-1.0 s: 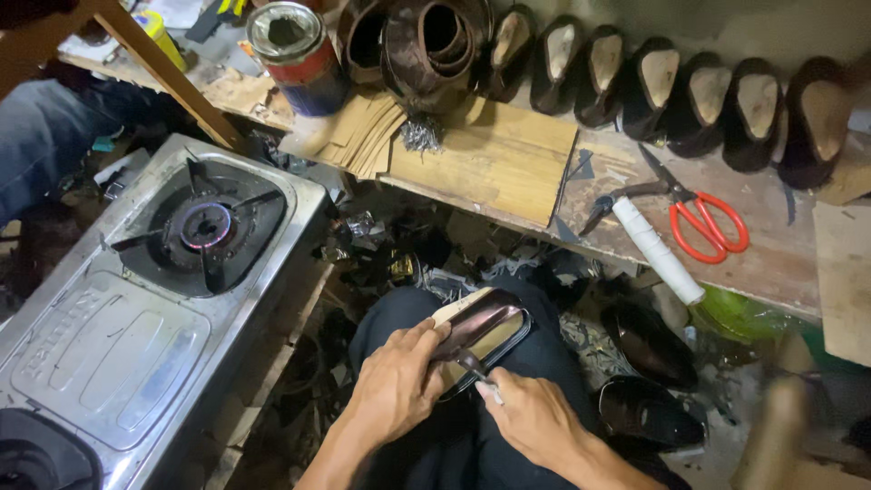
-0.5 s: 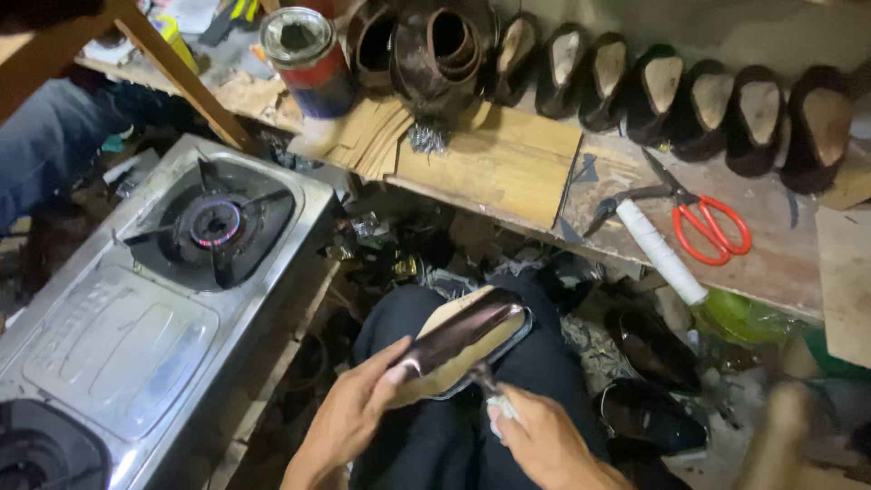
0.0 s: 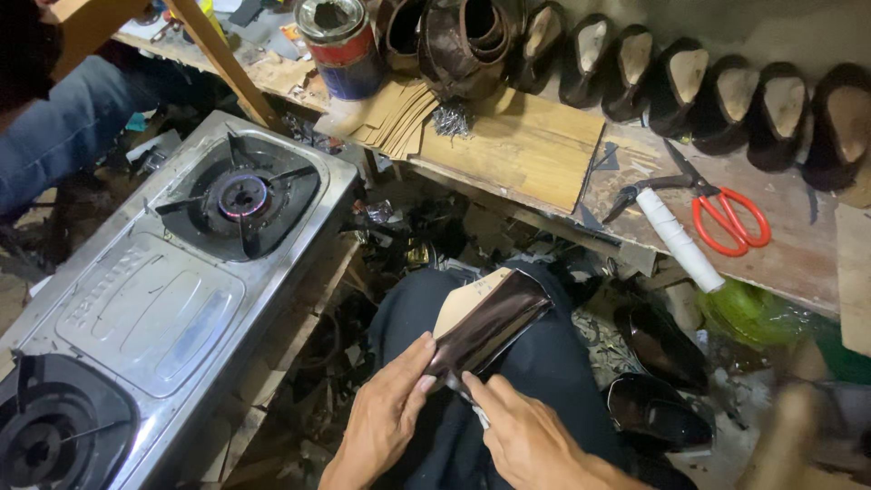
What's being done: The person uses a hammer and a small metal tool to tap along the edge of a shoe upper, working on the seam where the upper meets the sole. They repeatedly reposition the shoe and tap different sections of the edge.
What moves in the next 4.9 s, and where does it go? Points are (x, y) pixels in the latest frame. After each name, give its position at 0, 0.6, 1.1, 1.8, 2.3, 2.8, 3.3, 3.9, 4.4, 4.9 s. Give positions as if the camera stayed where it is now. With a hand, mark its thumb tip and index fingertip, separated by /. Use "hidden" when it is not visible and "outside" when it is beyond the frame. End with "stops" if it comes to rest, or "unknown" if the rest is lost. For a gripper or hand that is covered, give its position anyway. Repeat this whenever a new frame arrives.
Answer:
dark brown shoe on a wooden last: (487, 323) (493, 321) (490, 322) (483, 320) (483, 316) (497, 314) (503, 310) (492, 325) (519, 335) (524, 339)
small metal hammer tool with white-wrapped handle: (471, 400) (472, 393) (483, 379) (490, 425) (472, 383) (482, 431) (516, 416) (498, 389) (504, 393) (547, 389)
left hand: (426, 381)/(429, 341) (453, 354)/(453, 319) (441, 377)/(449, 315) (436, 375)/(446, 311) (435, 377)/(446, 309) (489, 334)/(488, 285) (467, 343)/(464, 291) (455, 380)/(468, 337) (487, 364)/(498, 321) (490, 371)/(505, 328)
right hand: (493, 428)/(473, 375) (486, 416)/(479, 372) (481, 389)/(494, 385) (481, 404)/(484, 383) (479, 402)/(491, 391) (485, 442)/(494, 440) (513, 434)/(504, 422) (511, 418)/(502, 367) (515, 417)/(519, 372) (557, 413)/(546, 376)

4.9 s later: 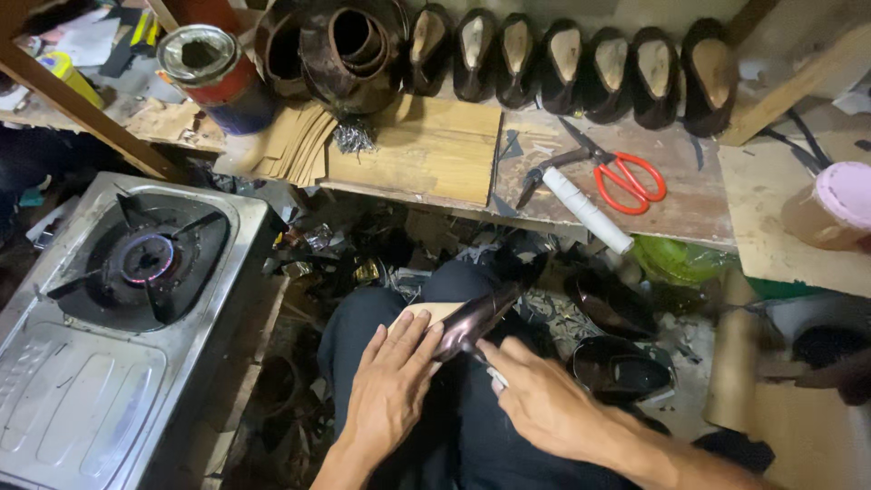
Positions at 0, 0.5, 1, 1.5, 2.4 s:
dark brown shoe on a wooden last: (457, 328) (455, 321) (457, 323) (437, 330) (445, 310)
small metal hammer tool with white-wrapped handle: (490, 370) (481, 364) (497, 377) (489, 351) (496, 329)
left hand: (431, 367)/(436, 322) (438, 342)/(439, 305) (445, 354)/(449, 303) (458, 321)/(452, 286) (444, 328)/(446, 275)
right hand: (502, 391)/(487, 358) (495, 380)/(483, 332) (496, 381)/(485, 376) (497, 366)/(488, 332) (486, 331)/(493, 332)

